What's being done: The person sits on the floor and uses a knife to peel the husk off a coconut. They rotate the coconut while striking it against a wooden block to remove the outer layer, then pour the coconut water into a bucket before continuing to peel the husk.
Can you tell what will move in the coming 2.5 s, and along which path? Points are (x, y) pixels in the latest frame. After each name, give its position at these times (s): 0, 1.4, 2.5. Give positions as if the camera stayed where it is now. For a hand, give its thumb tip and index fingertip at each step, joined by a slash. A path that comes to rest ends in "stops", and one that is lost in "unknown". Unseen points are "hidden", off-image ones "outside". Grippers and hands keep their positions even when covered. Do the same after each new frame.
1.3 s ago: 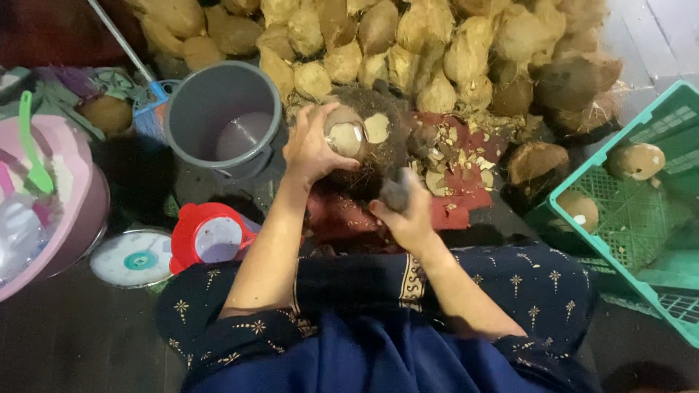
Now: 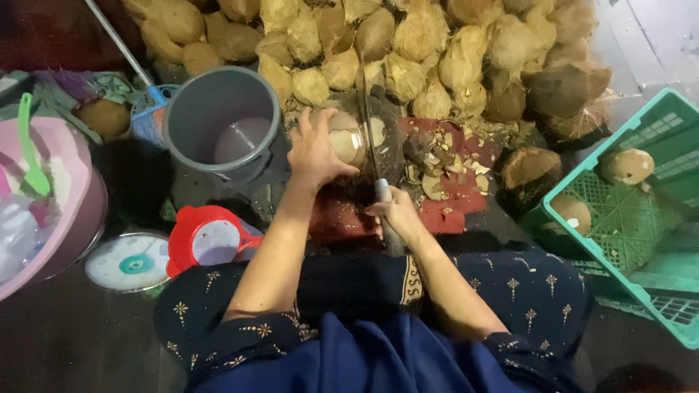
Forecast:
left hand: (352, 173)/(334, 112) (355, 173)/(321, 106) (358, 166)/(334, 103)

